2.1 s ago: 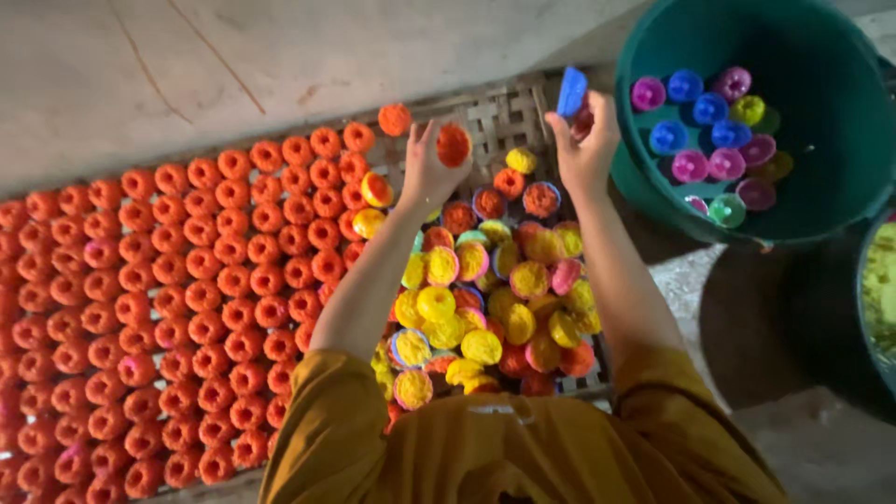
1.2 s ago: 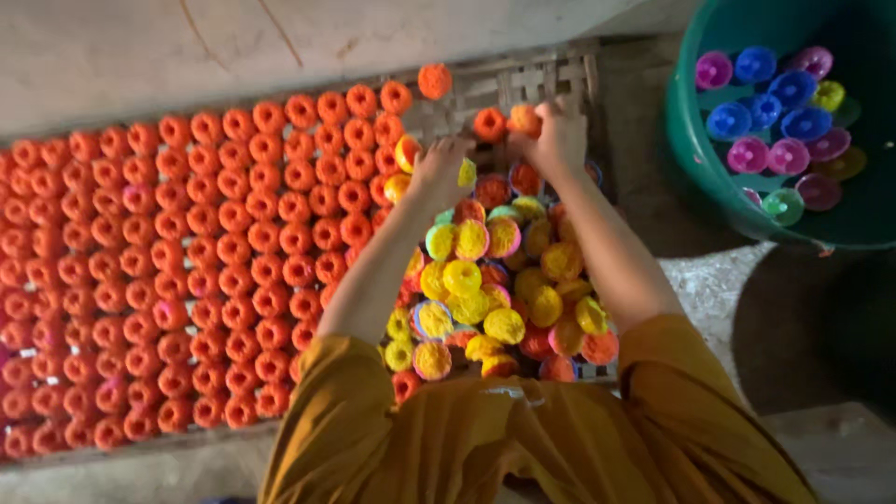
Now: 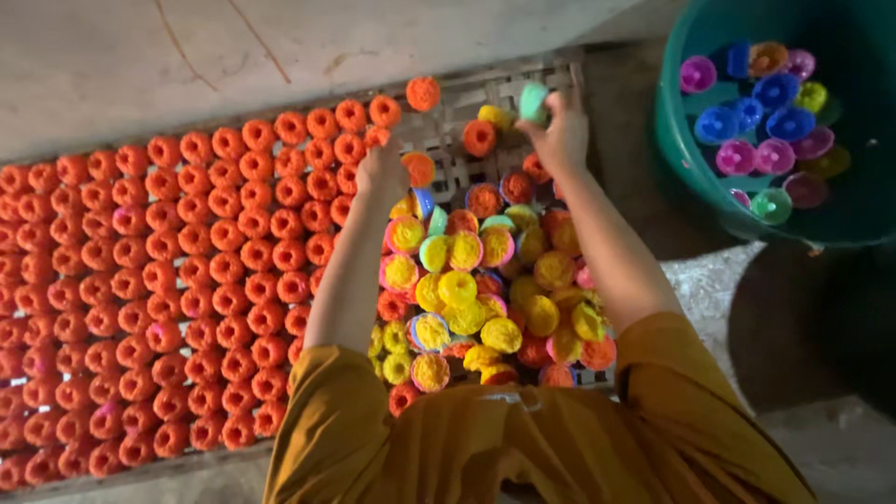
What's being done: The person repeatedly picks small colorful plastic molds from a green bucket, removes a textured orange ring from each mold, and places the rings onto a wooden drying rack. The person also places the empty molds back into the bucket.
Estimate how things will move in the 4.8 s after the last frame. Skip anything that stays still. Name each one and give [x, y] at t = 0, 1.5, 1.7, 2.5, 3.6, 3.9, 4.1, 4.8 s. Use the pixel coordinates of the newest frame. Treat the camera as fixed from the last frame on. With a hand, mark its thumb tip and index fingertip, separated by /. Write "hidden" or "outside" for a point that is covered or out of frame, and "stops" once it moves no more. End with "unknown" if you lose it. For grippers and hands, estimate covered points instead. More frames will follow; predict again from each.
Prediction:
textured orange ring: [480, 137] [480, 137] [480, 137] [480, 137] [480, 137] [480, 137] [480, 137] [501, 159]
textured orange ring: [423, 94] [423, 94] [423, 94] [408, 108] hidden hidden hidden [431, 114]
textured orange ring: [419, 171] [505, 74] [505, 74] [459, 108] stops
textured yellow ring: [494, 119] [494, 119] [494, 119] [494, 119] [498, 141] [507, 101] [493, 114] [491, 107]
mint green plastic mold: [532, 101] hidden [816, 208] stops
yellow plastic mold: [416, 168] [740, 34] [756, 169] stops
left hand: [402, 177]/[394, 154] [402, 122]/[396, 101] [414, 94]/[408, 71] [433, 115]/[418, 103] [448, 134]/[457, 113] [451, 133]/[453, 111] [451, 122]/[452, 111] [488, 155]/[488, 129]
right hand: [513, 129]/[547, 113] [720, 38]/[793, 6] [546, 86]/[556, 73] [467, 96]/[474, 77] [508, 132]/[506, 129] [514, 100]/[521, 84] [500, 101]/[507, 90] [538, 139]/[544, 119]

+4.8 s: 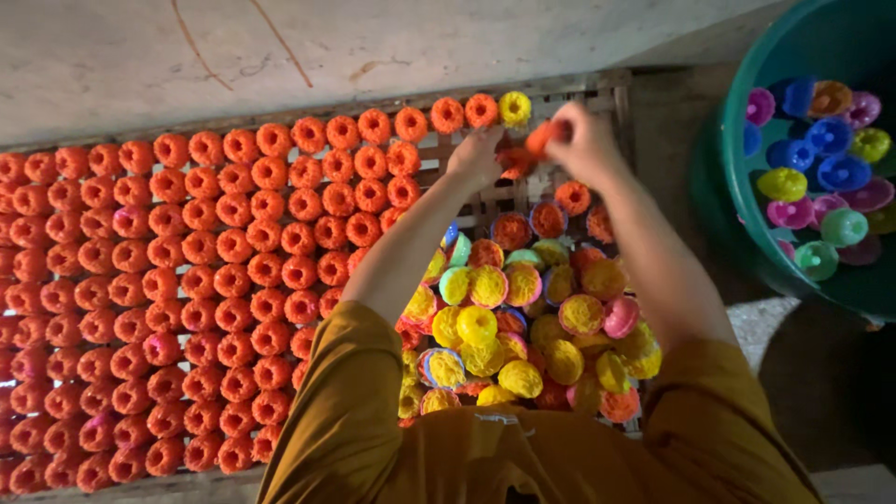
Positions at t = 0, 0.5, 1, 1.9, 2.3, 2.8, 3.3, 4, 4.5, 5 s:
textured orange ring: [512, 161] [521, 131] [558, 107] [527, 113] stops
textured orange ring: [546, 137] [550, 102] [584, 103] [556, 107] stops
textured yellow ring: [579, 175] [579, 175] [579, 175] [618, 98] [579, 102] stops
textured orange ring: [571, 197] [571, 197] [571, 197] [571, 197] [563, 194] [432, 160] hidden hidden hidden [424, 155]
blue plastic mold: [547, 220] [547, 220] [547, 220] [545, 221] [504, 180] [384, 155] [406, 157] [431, 140] [433, 134] [402, 133]
textured orange ring: [547, 220] [547, 220] [547, 220] [546, 221] [504, 180] [385, 156] [414, 160] [437, 149] [455, 140] [463, 153]
left hand: [500, 159]/[501, 134] [512, 132]/[499, 117] [539, 114]/[554, 96] [548, 206]/[548, 196] [492, 167]/[492, 160] [366, 160]/[364, 151] [395, 163]/[393, 150] [435, 156]/[420, 127] [441, 149]/[429, 125] [410, 149]/[401, 117]
right hand: [551, 145]/[557, 125] [544, 99]/[561, 76] [588, 88]/[598, 78] [614, 88]/[634, 77] [575, 191]/[571, 178] [438, 148]/[447, 142] [412, 156]/[413, 140] [454, 134]/[451, 133] [465, 136]/[464, 132] [473, 146]/[480, 135]

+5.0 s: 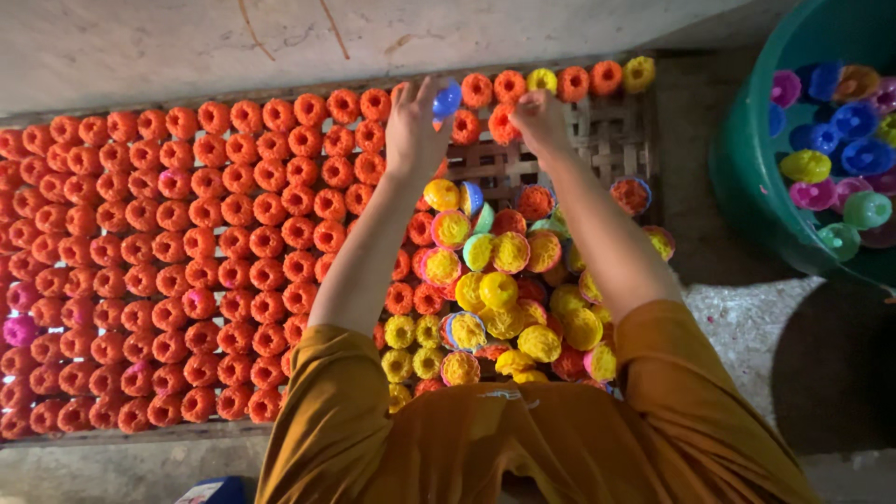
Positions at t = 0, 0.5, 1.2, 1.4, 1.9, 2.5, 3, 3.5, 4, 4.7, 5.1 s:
blue plastic mold: [445, 101] [413, 123] hidden hidden hidden [492, 158] [454, 143] [469, 130] [483, 143] [492, 149] [493, 146]
blue plastic mold: hidden hidden [500, 150] [507, 158] [497, 156] [506, 154] [460, 142] [475, 130] [488, 143] [496, 152] [498, 150]
textured yellow ring: hidden hidden [505, 150] [516, 157] [517, 165] [531, 162] [544, 132] [533, 114] [532, 109] [532, 100] [532, 100]
mint green plastic mold: hidden hidden [493, 190] [502, 201] [501, 205] [508, 198] [466, 179] [476, 166] [512, 136] [504, 156] [507, 158]
textured orange ring: hidden hidden [499, 182] [509, 195] [509, 198] hidden hidden [481, 159] [523, 137] [523, 154] [537, 147]
left hand: [451, 119]/[446, 83] [421, 133]/[403, 106] [475, 154]/[498, 149] [496, 162]/[508, 153] [505, 165]/[512, 154] [518, 156]/[517, 149] [472, 137]/[456, 124] [459, 123]/[470, 120] [462, 122]/[482, 120] [496, 141]/[500, 131] [511, 144]/[505, 132]
right hand: [515, 117]/[523, 106] [472, 139]/[493, 125] [527, 151]/[528, 126] [517, 166]/[525, 144] [528, 163]/[530, 158] [546, 158]/[546, 148] [548, 128]/[563, 113] [516, 123]/[536, 98] [498, 166]/[519, 94] [525, 160]/[532, 146] [551, 143]/[549, 137]

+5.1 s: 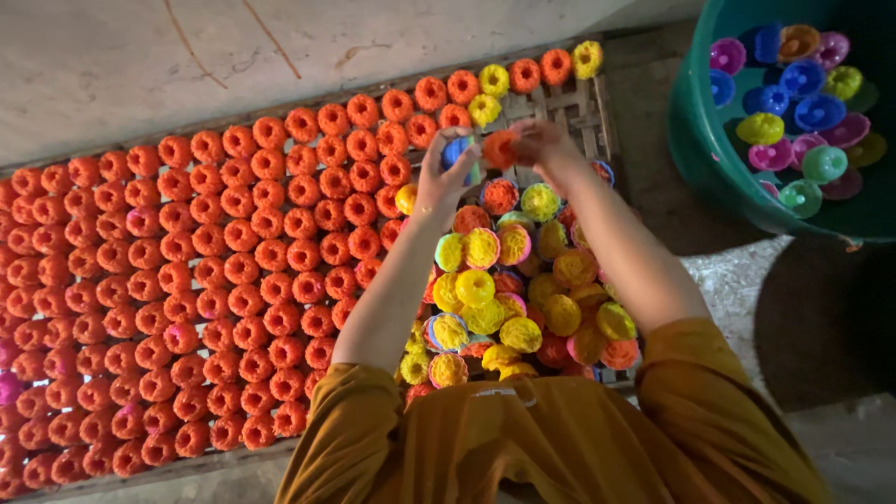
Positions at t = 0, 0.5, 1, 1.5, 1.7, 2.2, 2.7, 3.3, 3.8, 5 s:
blue plastic mold: [455, 153] [464, 154] [500, 147] [467, 151] [487, 179] [489, 157] [475, 147] [462, 151] hidden [479, 134]
blue plastic mold: [462, 155] [469, 153] hidden hidden hidden hidden [482, 148] [469, 153] hidden [487, 133]
mint green plastic mold: [472, 162] [478, 155] [479, 161] [479, 166] [500, 171] [503, 164] [491, 154] [477, 158] hidden [493, 132]
textured orange ring: [500, 148] [518, 97] [528, 96] [536, 85] stops
mint green plastic mold: hidden hidden hidden [538, 174] [511, 157] [510, 165] [499, 158] [485, 161] [511, 180] [500, 132]
textured yellow ring: hidden hidden hidden [549, 165] [533, 145] [548, 154] [565, 117] [568, 77] stops
blue plastic mold: [599, 172] [599, 172] [599, 172] [599, 172] [599, 172] [599, 172] [599, 172] [599, 172] [524, 170] [510, 134]
textured orange ring: [593, 180] [593, 180] [593, 180] [593, 180] [593, 180] [593, 180] [593, 180] [593, 180] [531, 168] [587, 103]
left hand: [473, 148]/[466, 137] [485, 159]/[476, 128] [514, 172]/[509, 121] [484, 143]/[485, 131] [491, 147]/[507, 145] [505, 150]/[509, 138] [498, 141]/[490, 136] [480, 144]/[473, 140] [505, 155]/[525, 147] [516, 137]/[491, 123]
right hand: [516, 142]/[513, 137] [520, 93]/[533, 89] [528, 94]/[537, 88] [539, 176]/[535, 153] [524, 164]/[512, 133] [523, 162]/[522, 145] [556, 126]/[562, 106] [574, 145]/[596, 116] [524, 200]/[525, 140] [599, 96]/[606, 87]

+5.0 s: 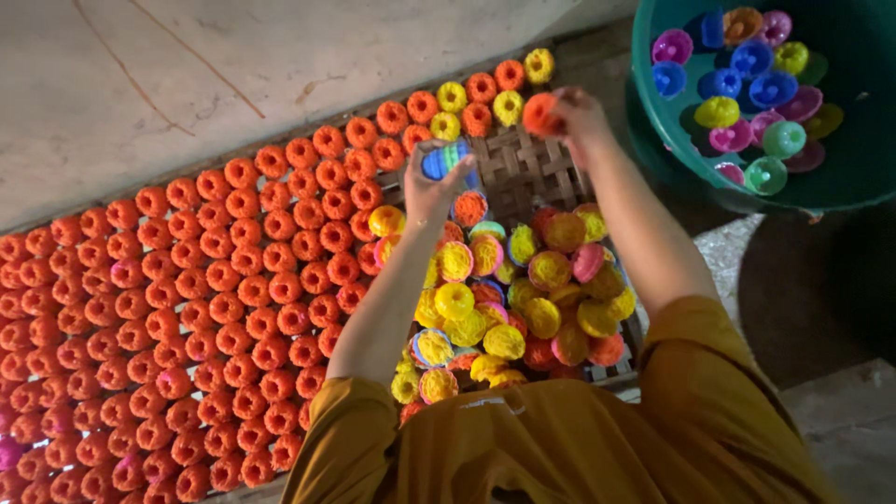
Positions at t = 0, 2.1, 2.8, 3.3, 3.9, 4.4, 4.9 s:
blue plastic mold: [435, 164] [718, 123] [720, 154] stops
blue plastic mold: [442, 162] [715, 126] [727, 140] hidden hidden hidden hidden
blue plastic mold: [465, 160] [722, 125] [705, 146] stops
yellow plastic mold: [386, 221] [400, 216] [401, 151] [432, 180] [400, 179] [362, 209] [258, 277]
blue plastic mold: [469, 209] [469, 209] [450, 210] [513, 148] [736, 17] [733, 111] hidden
textured orange ring: [469, 209] [469, 209] [449, 213] [434, 202] [400, 179] [400, 179] [406, 159]
left hand: [472, 162]/[447, 150] [404, 222]/[393, 194] [426, 164]/[397, 134] [440, 199]/[435, 161] [424, 200]/[425, 175] [397, 208]/[370, 184] [328, 265]/[293, 250]
right hand: [553, 106]/[559, 97] [721, 107]/[779, 67] [460, 207]/[461, 194] [515, 178]/[525, 137] [683, 100]/[791, 36] [456, 184]/[452, 164] [423, 166]/[424, 140]

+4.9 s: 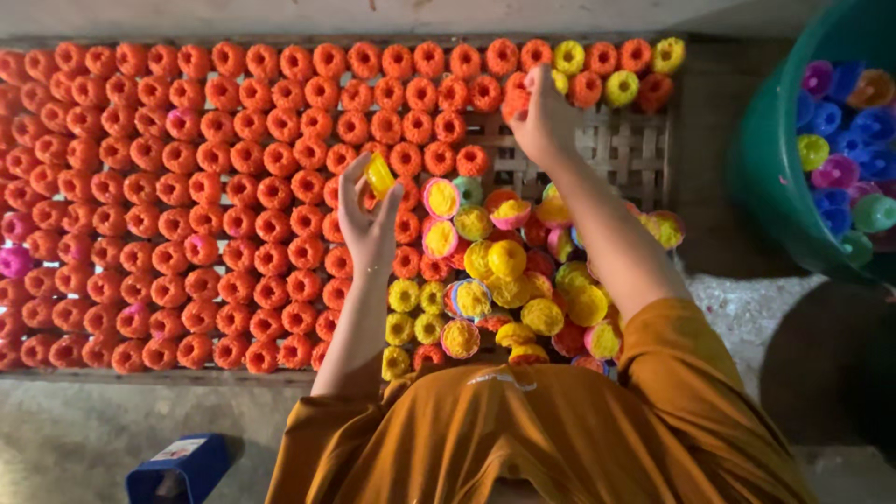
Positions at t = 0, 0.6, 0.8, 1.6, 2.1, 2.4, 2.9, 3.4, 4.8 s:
yellow plastic mold: [378, 175] [383, 203] [394, 208] [529, 166] outside stops
pink plastic mold: [511, 214] [511, 214] [511, 214] [511, 214] [524, 186] [541, 162] hidden hidden [651, 101]
textured yellow ring: hidden [515, 209] [515, 209] [515, 209] [531, 182] [543, 162] [543, 167] [543, 171] [624, 134]
left hand: [404, 182]/[372, 154] [417, 187]/[387, 156] [423, 188]/[392, 156] [519, 166]/[476, 108] [514, 199]/[518, 173] [520, 143]/[548, 121] [556, 141]/[565, 140] [540, 140]/[546, 137] [581, 189]/[566, 143]
right hand: [515, 111]/[528, 84] [492, 125]/[504, 123] [475, 159]/[490, 156] [531, 130]/[524, 112] [691, 151]/[699, 129] [551, 184]/[557, 157] [551, 192]/[561, 172] [557, 173]/[555, 165] [643, 112]/[677, 102]

